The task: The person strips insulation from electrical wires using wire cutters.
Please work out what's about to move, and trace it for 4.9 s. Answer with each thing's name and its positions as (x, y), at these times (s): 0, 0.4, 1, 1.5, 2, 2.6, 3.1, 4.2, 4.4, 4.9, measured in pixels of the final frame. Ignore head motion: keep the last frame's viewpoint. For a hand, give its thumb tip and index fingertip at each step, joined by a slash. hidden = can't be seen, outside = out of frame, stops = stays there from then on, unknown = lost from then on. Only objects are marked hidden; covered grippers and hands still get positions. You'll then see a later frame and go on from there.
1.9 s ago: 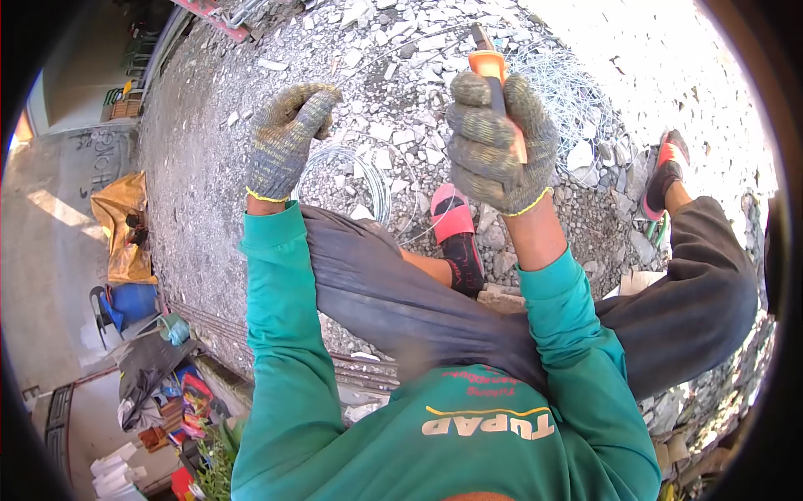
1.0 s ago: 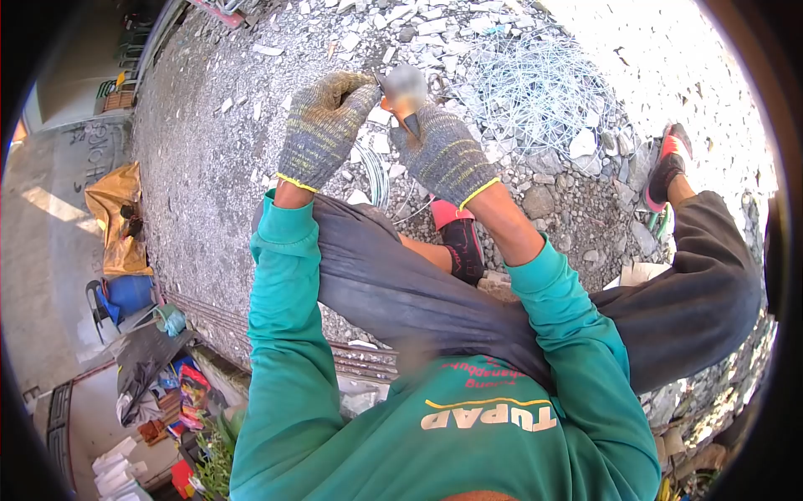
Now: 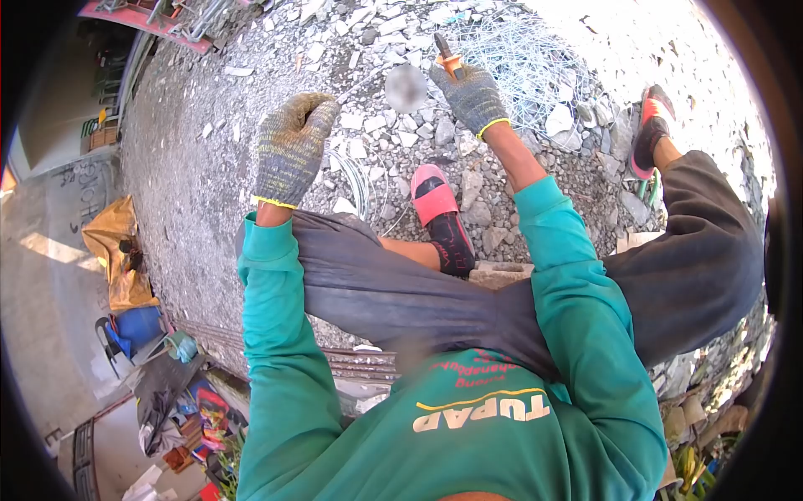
orange-handled wire cutters: (450, 64) (456, 58) (362, 109) (359, 102) (428, 32) (363, 105) (361, 109) (451, 71) (448, 74) (450, 59)
thin silver wire strand: (358, 85) (341, 94) (326, 83) (322, 80) (310, 69) (333, 80) (334, 84) (355, 87) (349, 87) (337, 86)
left hand: (332, 108)/(331, 101) (328, 104)/(326, 98) (318, 97)/(317, 92) (299, 99)/(306, 94) (289, 90)/(299, 88) (329, 97)/(326, 88) (330, 99)/(328, 90) (334, 103)/(329, 99) (330, 100)/(327, 95) (317, 97)/(318, 94)
right hand: (431, 71)/(445, 82) (441, 66)/(451, 75) (354, 138)/(372, 128) (346, 138)/(357, 142) (443, 33)/(397, 38) (366, 129)/(370, 110) (358, 132)/(359, 115) (430, 83)/(442, 89) (431, 85)/(443, 86) (444, 65)/(429, 73)

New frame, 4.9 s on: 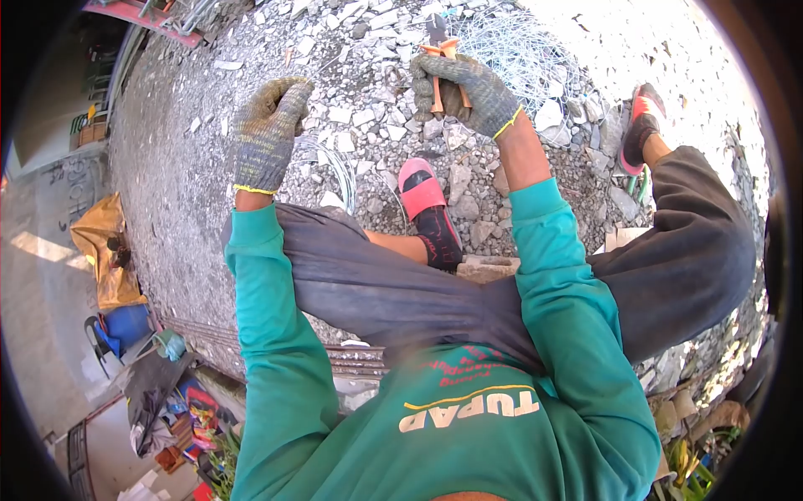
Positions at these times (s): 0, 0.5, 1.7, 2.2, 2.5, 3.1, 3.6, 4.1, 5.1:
orange-handled wire cutters: (440, 51) (443, 71) (425, 6) (363, 99) (358, 98) (376, 95) (380, 93) (369, 99) (477, 75)
thin silver wire strand: (326, 76) (324, 66) (319, 65) (323, 69) (335, 72) (352, 76) (355, 73) (345, 72) (229, 131)
left hand: (306, 87)/(308, 85) (303, 83)/(299, 81) (295, 87)/(307, 83) (316, 82)/(313, 76) (332, 83)/(329, 75) (347, 88)/(347, 79) (353, 86)/(349, 76) (339, 82)/(338, 73) (205, 109)/(205, 110)
right hand: (434, 57)/(419, 65) (430, 88)/(438, 89) (481, 20)/(442, 25) (364, 120)/(369, 104) (359, 121)/(362, 100) (358, 106)/(372, 105) (368, 107)/(375, 100) (357, 134)/(360, 124) (461, 85)/(463, 91)

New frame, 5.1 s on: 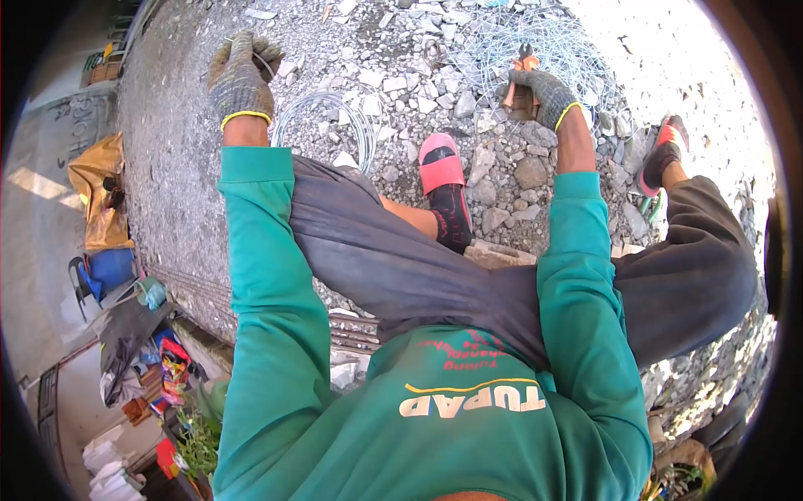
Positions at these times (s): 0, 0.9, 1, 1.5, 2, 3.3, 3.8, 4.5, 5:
orange-handled wire cutters: (526, 65) (462, 22) (472, 25) (499, 25) (538, 15) (387, 58) (407, 48) (400, 51) (487, 6)
thin silver wire strand: (265, 63) (401, 41) (402, 40) (413, 31) (406, 30) (362, 23) (381, 20) (372, 17) outside
left hand: (245, 34)/(245, 37) (383, 56)/(378, 50) (378, 54)/(376, 43) (387, 48)/(379, 36) (362, 46)/(362, 33) (358, 32)/(347, 12) (365, 30)/(362, 17) (356, 25)/(357, 19) (312, 16)/(316, 14)
right hand: (509, 70)/(508, 77) (424, 25)/(421, 25) (429, 22)/(427, 23) (462, 13)/(457, 16) (512, 17)/(501, 7) (385, 76)/(391, 62) (401, 69)/(405, 52) (394, 77)/(400, 80) (501, 15)/(452, 16)

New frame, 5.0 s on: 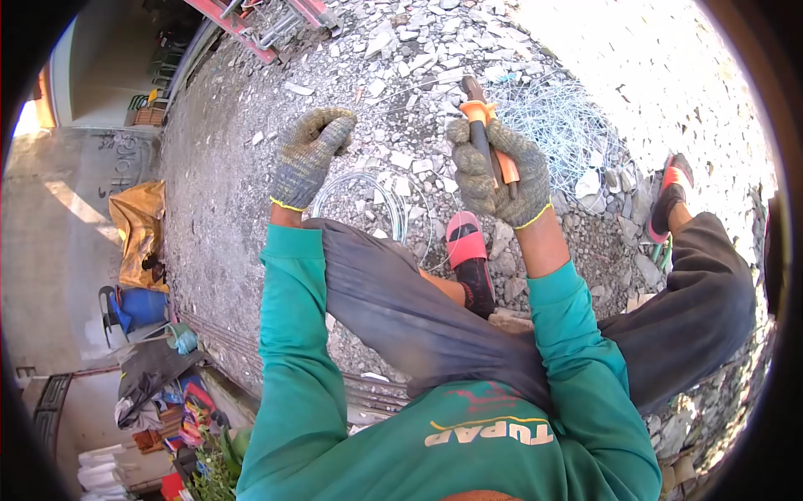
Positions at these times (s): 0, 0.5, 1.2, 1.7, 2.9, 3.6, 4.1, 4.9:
orange-handled wire cutters: (479, 115) (475, 119) (418, 151) (479, 130) (500, 121) (431, 147) (426, 150) (412, 157)
thin silver wire strand: (376, 104) (376, 106) (396, 123) (407, 129) (379, 129) (401, 114) (399, 130) (390, 135)
left hand: (350, 122)/(352, 118) (354, 122)/(352, 112) (400, 135)/(387, 109) (380, 152)/(376, 140) (361, 134)/(359, 129) (381, 129)/(378, 126) (388, 139)/(385, 135) (376, 143)/(375, 141)
right hand: (490, 121)/(454, 128) (460, 137)/(442, 132) (415, 172)/(422, 145) (457, 139)/(457, 150) (500, 129)/(478, 130) (424, 169)/(434, 161) (418, 172)/(426, 160) (408, 179)/(415, 172)

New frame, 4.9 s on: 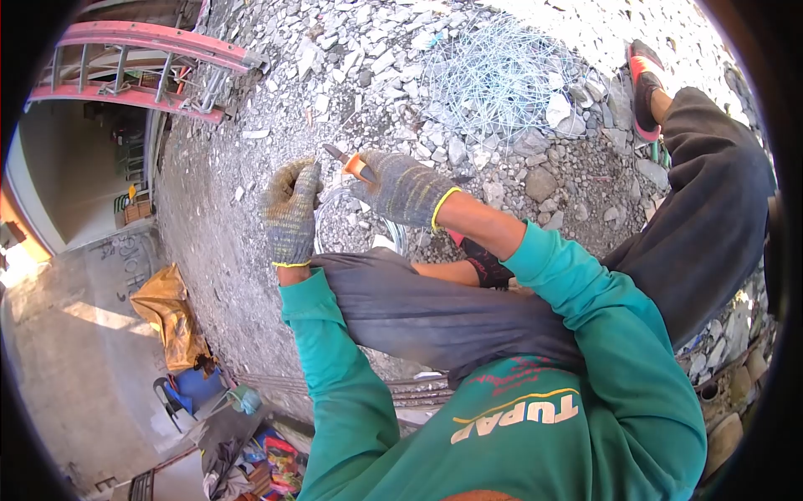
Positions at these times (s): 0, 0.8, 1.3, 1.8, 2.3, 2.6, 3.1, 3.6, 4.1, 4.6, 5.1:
orange-handled wire cutters: (354, 164) (376, 70) (360, 165) (357, 166) (365, 161) (406, 99) (437, 98) (432, 99) (433, 93) (467, 79) (375, 146)
thin silver wire strand: (324, 153) (309, 131) (322, 140) (330, 148) (337, 146) (328, 151) (354, 142) (337, 150) (333, 149) (332, 152) (330, 139)
left hand: (313, 167)/(314, 165) (287, 165)/(293, 160) (314, 158)/(313, 154) (322, 163)/(322, 154) (332, 159)/(330, 150) (308, 174)/(309, 168) (338, 164)/(336, 162) (327, 161)/(326, 158) (319, 161)/(320, 159) (322, 166)/(321, 166) (317, 159)/(317, 157)
right hand: (358, 187)/(365, 176) (427, 63)/(373, 80) (369, 183)/(368, 166) (359, 187)/(353, 166) (359, 179)/(366, 169) (390, 117)/(401, 128) (418, 111)/(434, 123) (420, 121)/(429, 119) (437, 98)/(422, 109) (465, 90)/(473, 92) (374, 171)/(382, 159)

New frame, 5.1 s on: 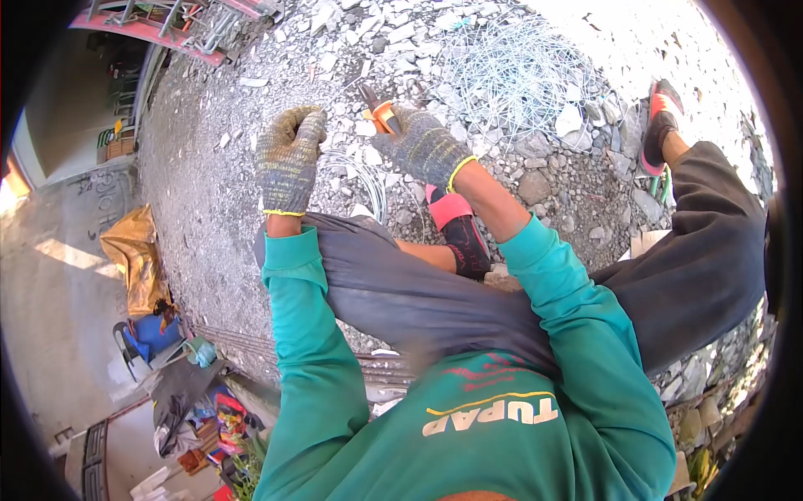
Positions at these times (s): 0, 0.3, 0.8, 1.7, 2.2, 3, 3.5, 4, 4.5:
orange-handled wire cutters: (381, 114) (372, 119) (371, 117) (369, 113) (416, 68) (372, 125) (407, 98) (439, 96) (373, 129)
thin silver wire strand: (338, 98) (339, 104) (335, 111) (326, 107) (303, 97) (344, 107) (355, 105) (361, 113) (337, 106)
left hand: (319, 116)/(319, 114) (324, 119)/(323, 116) (320, 124)/(321, 120) (310, 115)/(313, 112) (290, 116)/(293, 111) (335, 122)/(335, 110) (334, 126)/(337, 121) (345, 132)/(340, 126) (327, 119)/(326, 115)

